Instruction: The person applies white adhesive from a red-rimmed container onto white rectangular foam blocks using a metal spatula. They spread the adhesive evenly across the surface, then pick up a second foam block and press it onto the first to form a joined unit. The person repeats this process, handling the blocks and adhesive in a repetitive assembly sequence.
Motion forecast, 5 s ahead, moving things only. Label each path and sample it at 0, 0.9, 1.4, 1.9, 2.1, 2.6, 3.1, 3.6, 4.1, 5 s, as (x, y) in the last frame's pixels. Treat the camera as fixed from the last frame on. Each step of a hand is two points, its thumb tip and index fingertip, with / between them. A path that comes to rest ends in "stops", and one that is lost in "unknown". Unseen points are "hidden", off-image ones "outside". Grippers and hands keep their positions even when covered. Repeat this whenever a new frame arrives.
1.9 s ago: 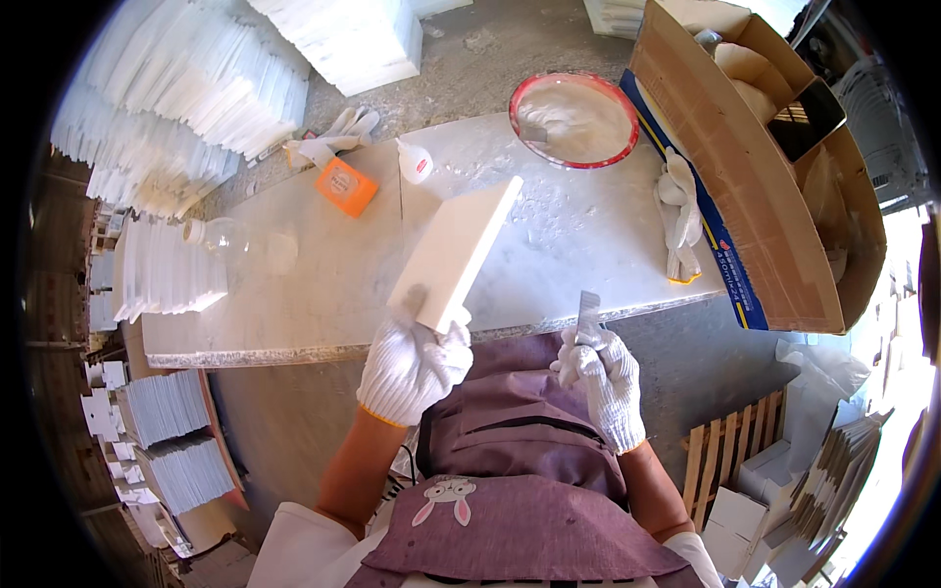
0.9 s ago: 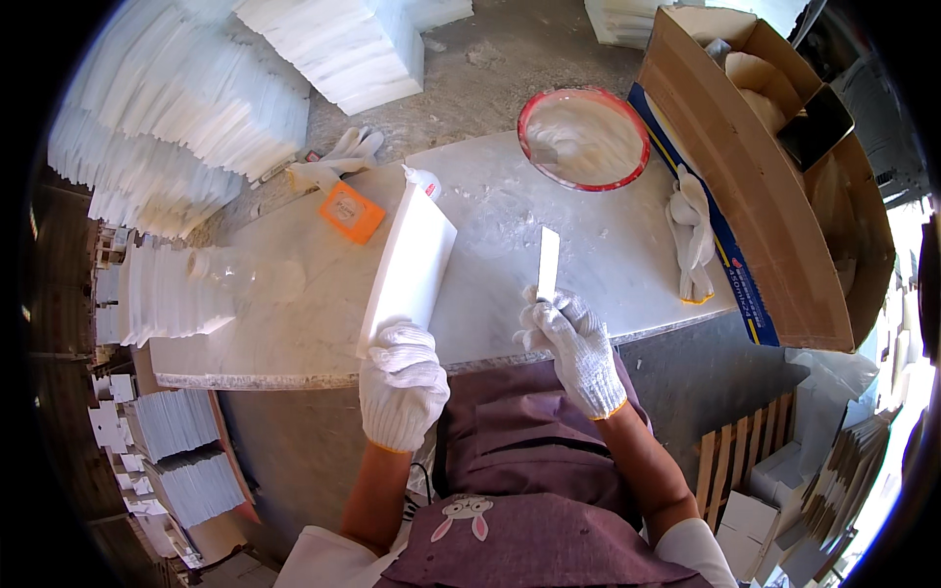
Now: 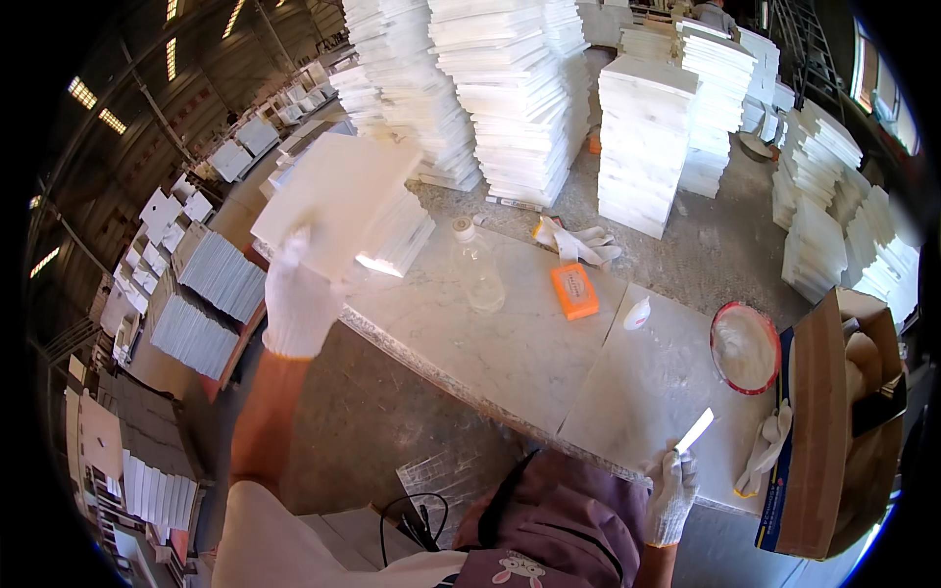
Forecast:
white square tile: (337, 198) (321, 178) (324, 178) (325, 178) (327, 168) stops
metal spatula: (694, 431) (693, 430) (689, 433) (683, 430) (690, 429) (684, 416) (630, 444) (716, 425) (758, 373) (757, 379)
left hand: (301, 229)/(328, 215) (305, 182)/(297, 215) (290, 182)/(305, 184) (305, 178)/(313, 179) (295, 179)/(311, 185) (604, 430)/(605, 435) (623, 450)/(611, 446) (599, 472)/(590, 483) (603, 481)/(619, 464) (540, 338)/(530, 315)
right hand: (674, 454)/(670, 441) (674, 451)/(669, 443) (670, 456)/(666, 447) (665, 454)/(660, 445) (670, 452)/(664, 442) (663, 453)/(684, 422) (624, 471)/(635, 446) (728, 459)/(731, 445) (769, 379)/(773, 369) (621, 472)/(627, 453)

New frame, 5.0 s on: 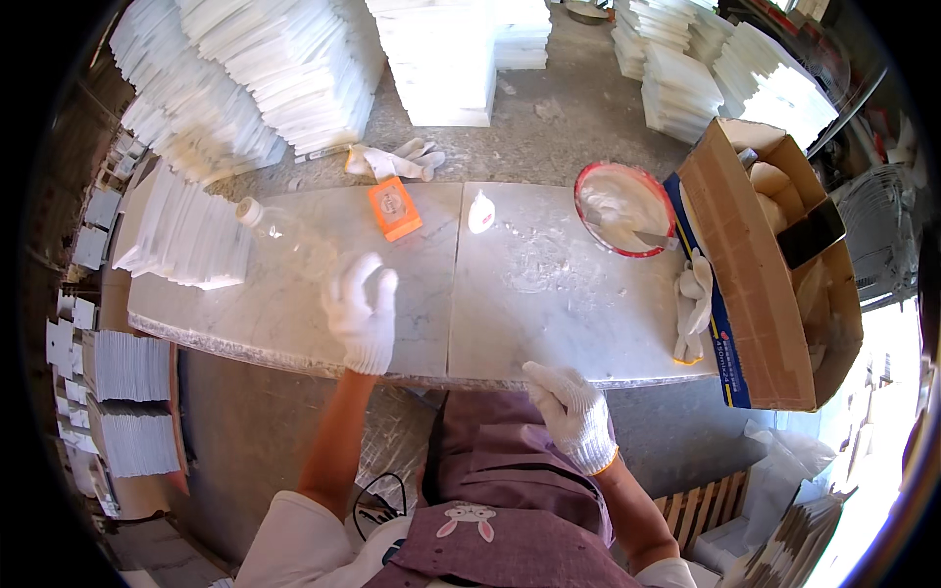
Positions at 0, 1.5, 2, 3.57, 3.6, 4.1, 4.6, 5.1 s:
left hand: (389, 281)/(368, 263) (401, 315)/(391, 290) (504, 357)/(507, 355) (668, 81)/(657, 98) (670, 81)/(660, 98) (670, 69)/(656, 91) (667, 72)/(651, 93) (673, 58)/(659, 82)
right hand: (537, 389)/(532, 368) (514, 317)/(530, 277) (642, 408)/(627, 378) (698, 99)/(691, 107) (698, 100)/(692, 107) (695, 94)/(686, 104) (700, 97)/(697, 112) (702, 75)/(687, 90)

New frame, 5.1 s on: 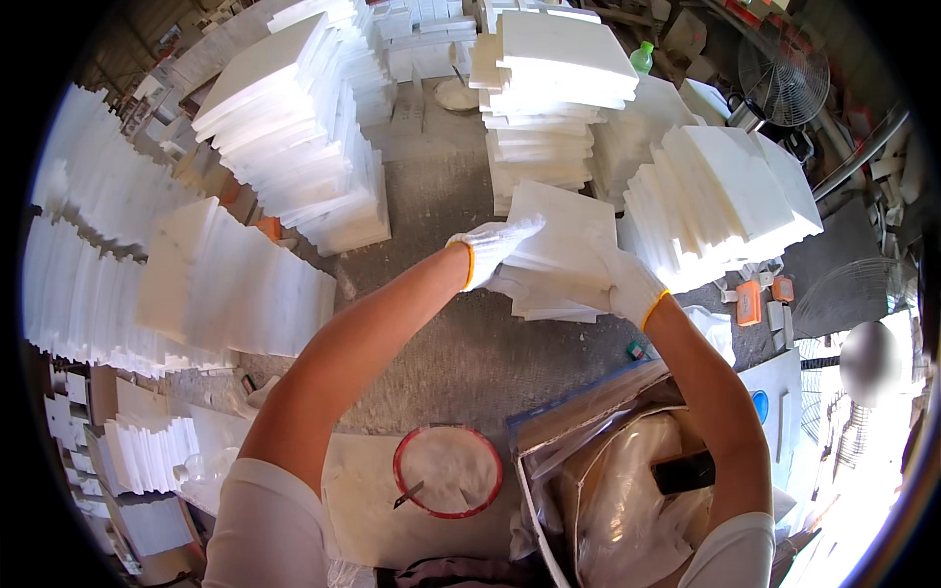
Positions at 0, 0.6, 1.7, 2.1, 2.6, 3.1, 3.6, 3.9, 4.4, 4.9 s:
small stack of white square tiles: (560, 240) (439, 418) (396, 533) (395, 527) (389, 542) stops
small stack of white square tiles: hidden (564, 258) (564, 258) (564, 258) (564, 258) (564, 258) (564, 258) (557, 261) (547, 268) (558, 267)
left hand: (546, 218)/(536, 236) (403, 457)/(411, 432) (375, 546)/(373, 544) (373, 538)/(367, 534) (374, 556)/(361, 541) (488, 430)/(495, 418) (530, 300)/(501, 287) (536, 280)/(513, 277) (532, 260)/(529, 272) (530, 257)/(525, 288)
right hand: (596, 229)/(578, 241) (504, 443)/(545, 352) (420, 548)/(447, 514) (417, 551)/(449, 516) outside/(465, 577) (623, 299)/(622, 298) (591, 249)/(603, 246) (581, 259)/(592, 266) (577, 262)/(577, 286) (584, 251)/(575, 269)

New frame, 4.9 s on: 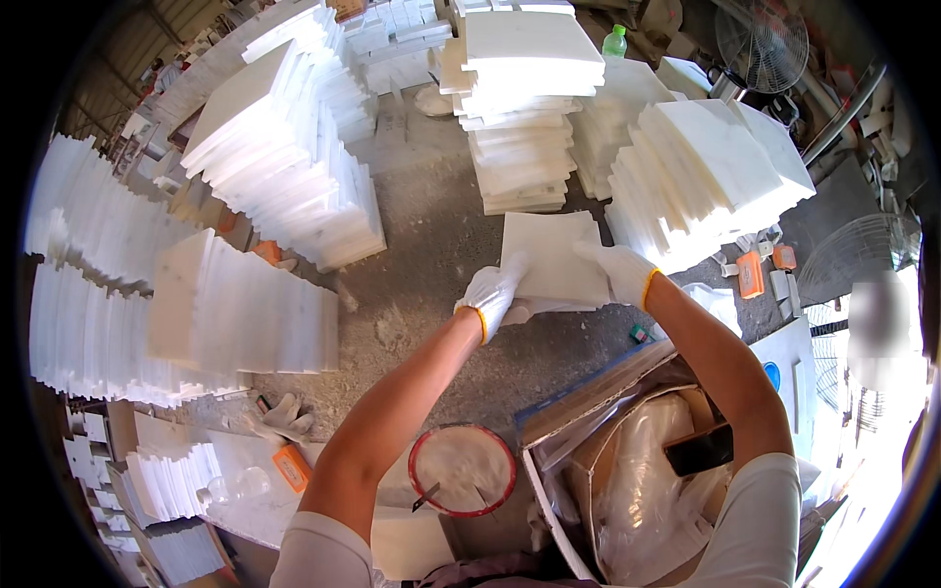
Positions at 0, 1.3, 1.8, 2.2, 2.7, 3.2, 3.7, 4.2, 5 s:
small stack of white square tiles: (554, 259) (400, 574) (419, 538) (412, 543) stops
left hand: (525, 252)/(525, 283) outside/(376, 582) (403, 565)/(381, 560) (386, 570)/(377, 568) (352, 582)/(359, 578) (332, 568)/(338, 559) (352, 562)/(346, 553) (424, 575)/(421, 563) outside
right hand: (579, 240)/(574, 259) (424, 576)/(459, 560) (449, 545)/(470, 528) (408, 557)/(407, 532) (388, 570)/(368, 549) outside outside outside (478, 587)/(476, 578)

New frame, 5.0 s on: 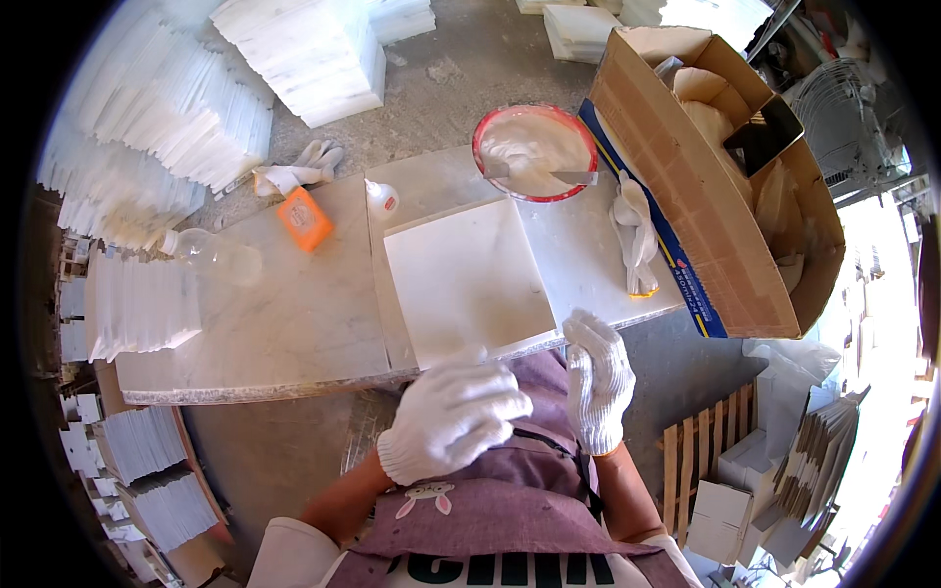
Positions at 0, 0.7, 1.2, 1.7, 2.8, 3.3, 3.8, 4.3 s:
metal spatula: (575, 178) (575, 178) (574, 174) (550, 186) (582, 305) (578, 301) (572, 302) (608, 305)
small white glue bottle: (382, 200) (382, 200) (377, 197) (376, 198) (372, 197) (371, 197) (370, 197) (337, 209)
left hand: (503, 422)/(517, 404) (375, 226)/(347, 201) (396, 208)/(383, 195) (394, 206)/(384, 198) (386, 204)/(373, 194) (381, 203)/(374, 190) (379, 203)/(370, 192) (362, 212)/(344, 195)
right hand: (575, 346)/(572, 323) (603, 213)/(630, 182) (600, 177)/(600, 164) (581, 188)/(579, 183) (622, 321)/(618, 308) (607, 329)/(614, 310) (596, 334)/(606, 313) (612, 347)/(599, 318)

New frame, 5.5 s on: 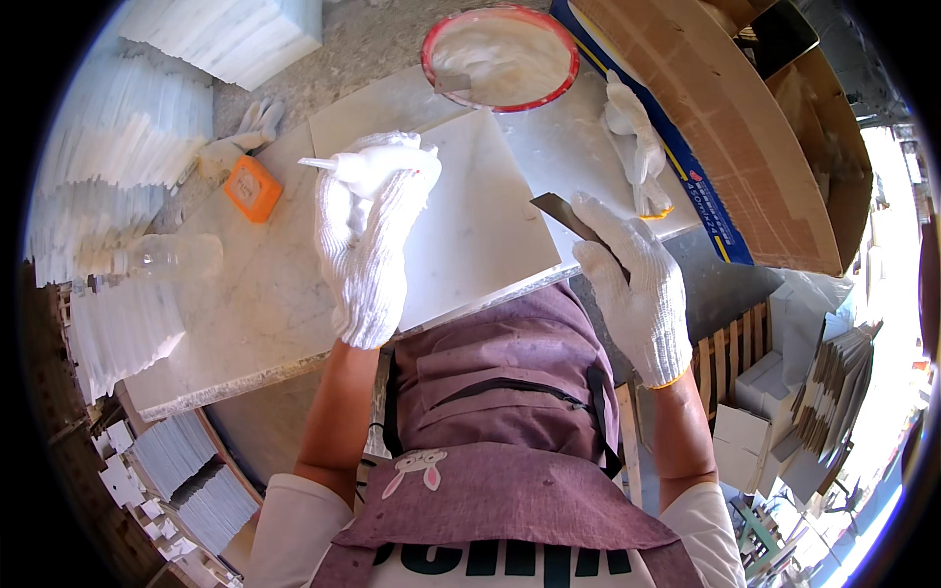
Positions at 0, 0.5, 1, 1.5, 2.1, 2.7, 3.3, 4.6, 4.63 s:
metal spatula: (566, 218) (549, 227) (532, 208) (568, 293) (541, 304) (550, 301) stops
small white glue bottle: (357, 169) (367, 168) (366, 169) (386, 167) (467, 192) (480, 196) stops
left hand: (407, 184)/(384, 145) (416, 184)/(393, 144) (415, 185)/(394, 138) (402, 187)/(385, 139) (435, 199)/(462, 155) (440, 201)/(476, 162) stops
right hand: (588, 250)/(586, 199) (584, 263)/(569, 221) (570, 242)/(553, 200) (588, 326)/(582, 285) (560, 342)/(560, 301) (570, 340)/(570, 296) stops

